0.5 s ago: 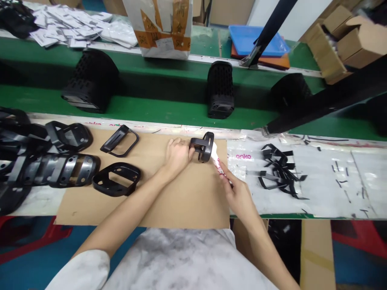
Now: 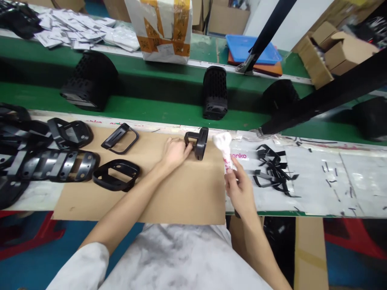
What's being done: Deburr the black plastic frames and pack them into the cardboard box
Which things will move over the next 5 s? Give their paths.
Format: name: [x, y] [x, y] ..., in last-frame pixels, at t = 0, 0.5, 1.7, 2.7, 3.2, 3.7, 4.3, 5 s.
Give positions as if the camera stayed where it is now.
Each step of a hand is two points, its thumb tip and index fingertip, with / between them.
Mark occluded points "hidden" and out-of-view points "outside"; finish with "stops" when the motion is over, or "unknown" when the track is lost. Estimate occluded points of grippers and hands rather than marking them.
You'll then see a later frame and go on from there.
hammer with white-wrapped head and black grip: [219, 166] [220, 162] [227, 168] [219, 177] [217, 176] [223, 170] [217, 167] [222, 176]
black plastic frame: [199, 143] [199, 151] [203, 152] [204, 152] [204, 151] [191, 154] [194, 187] [178, 181]
left hand: [190, 144]/[187, 151] [199, 156]/[193, 166] [191, 150]/[189, 150] [191, 150]/[189, 150] [191, 150]/[190, 150] [195, 145]/[193, 153] [202, 162]/[195, 156] [170, 165]/[169, 156]

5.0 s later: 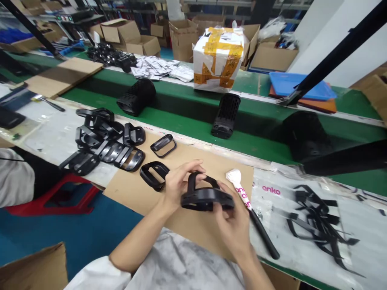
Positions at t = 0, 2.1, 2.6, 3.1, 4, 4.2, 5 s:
black plastic frame: [206, 195] hidden [55, 143] [55, 143] hidden hidden hidden
black plastic frame: [163, 146] [163, 146] [163, 146] [209, 157] [222, 156] [222, 161] [222, 161]
black U-shaped plastic handle: hidden hidden hidden hidden [313, 199] [308, 196] [248, 157]
right hand: [217, 202]/[219, 185] [219, 207]/[216, 200] [221, 207]/[216, 204] [238, 200]/[229, 186] [315, 194]/[309, 197] [315, 194]/[312, 201] [262, 172]/[255, 169]

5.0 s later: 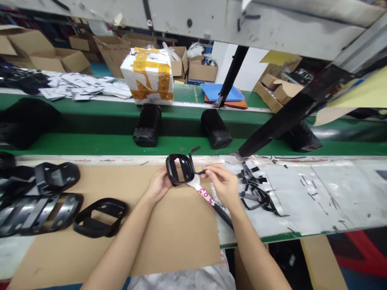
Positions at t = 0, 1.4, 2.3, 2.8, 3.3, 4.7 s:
black plastic frame: [180, 169] [186, 190] [175, 173] [175, 175] [176, 177] [193, 175]
black U-shaped plastic handle: [193, 161] [183, 185] [166, 174] [164, 177] [166, 178] [181, 169]
left hand: [173, 167]/[177, 164] [185, 180]/[183, 179] [165, 159]/[169, 168] [166, 161]/[168, 170] [164, 161]/[167, 171] [184, 177]/[180, 178]
right hand: [207, 170]/[202, 170] [191, 179]/[188, 170] unknown

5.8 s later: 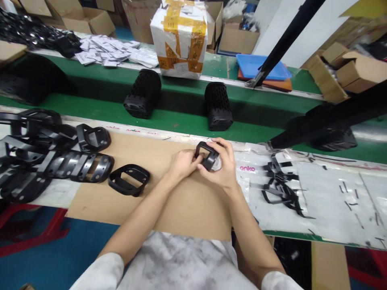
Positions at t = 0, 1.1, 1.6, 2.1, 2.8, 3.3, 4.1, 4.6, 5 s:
hammer with white-wrapped head and black grip: hidden [221, 187] [223, 182] [218, 185] [230, 179] [215, 162] [228, 164] [231, 160] [226, 155]
black plastic frame: [208, 157] [209, 161] [208, 157] [209, 158] [203, 159] [197, 160] [212, 164] [211, 163] [209, 161]
black U-shaped plastic handle: [201, 150] [199, 156] [199, 154] [199, 154] [193, 151] [187, 149] [202, 159] [201, 157] [200, 154]
right hand: [198, 164]/[206, 144] [226, 196]/[220, 196] [225, 190]/[220, 180] [226, 192]/[225, 177] [230, 189]/[231, 175] [210, 178]/[211, 167] [215, 169]/[220, 175] [220, 157]/[222, 162] [215, 153]/[218, 157]

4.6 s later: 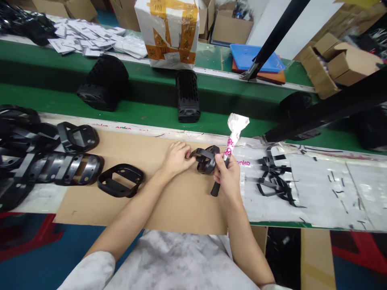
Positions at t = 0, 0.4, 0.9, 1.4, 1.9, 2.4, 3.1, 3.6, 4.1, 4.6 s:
hammer with white-wrapped head and black grip: [227, 155] [222, 150] [221, 148] [230, 177] [218, 181] [229, 179] [226, 179] [216, 181] [221, 174] [220, 175]
black plastic frame: [207, 160] [205, 157] [204, 157] [205, 157] [205, 157] [205, 156] [205, 156] [204, 157] [187, 165] [199, 165]
black U-shaped plastic handle: [197, 154] [195, 150] [195, 151] [195, 152] [194, 153] [195, 153] [195, 152] [195, 153] [168, 161] [185, 160]
left hand: [193, 156]/[188, 158] [194, 153]/[189, 157] [192, 153]/[190, 154] [192, 154]/[190, 155] [192, 156]/[189, 158] [192, 156]/[190, 155] [191, 155]/[190, 155] [191, 154]/[189, 156] [197, 151]/[191, 157] [200, 147]/[194, 148]
right hand: [216, 153]/[218, 158] [211, 149]/[214, 153] [210, 149]/[213, 153] [229, 191]/[231, 175] [219, 190]/[218, 176] [225, 191]/[229, 175] [221, 191]/[222, 175] [217, 192]/[217, 177] [226, 182]/[222, 171] [205, 155]/[197, 145]

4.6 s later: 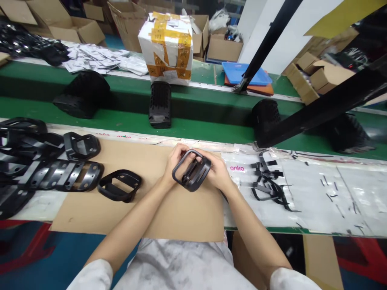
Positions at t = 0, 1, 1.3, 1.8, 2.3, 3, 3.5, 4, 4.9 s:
black plastic frame: [193, 170] [207, 162] [208, 162] [202, 154] [204, 155] [134, 150] outside outside hidden
black U-shaped plastic handle: [180, 165] [197, 154] [196, 157] [189, 153] [190, 153] [122, 135] hidden hidden hidden
left hand: [194, 153]/[189, 154] [192, 155]/[189, 162] [192, 155]/[192, 156] [193, 154]/[194, 155] [190, 152]/[194, 158] [115, 141]/[126, 140] outside outside [148, 174]/[150, 156]
right hand: [199, 160]/[191, 150] [213, 153]/[211, 143] [207, 153]/[210, 144] [201, 155]/[202, 148] [199, 156]/[201, 156] [197, 157]/[197, 157] [197, 156]/[198, 158] [197, 157]/[197, 158] [248, 153]/[244, 153]

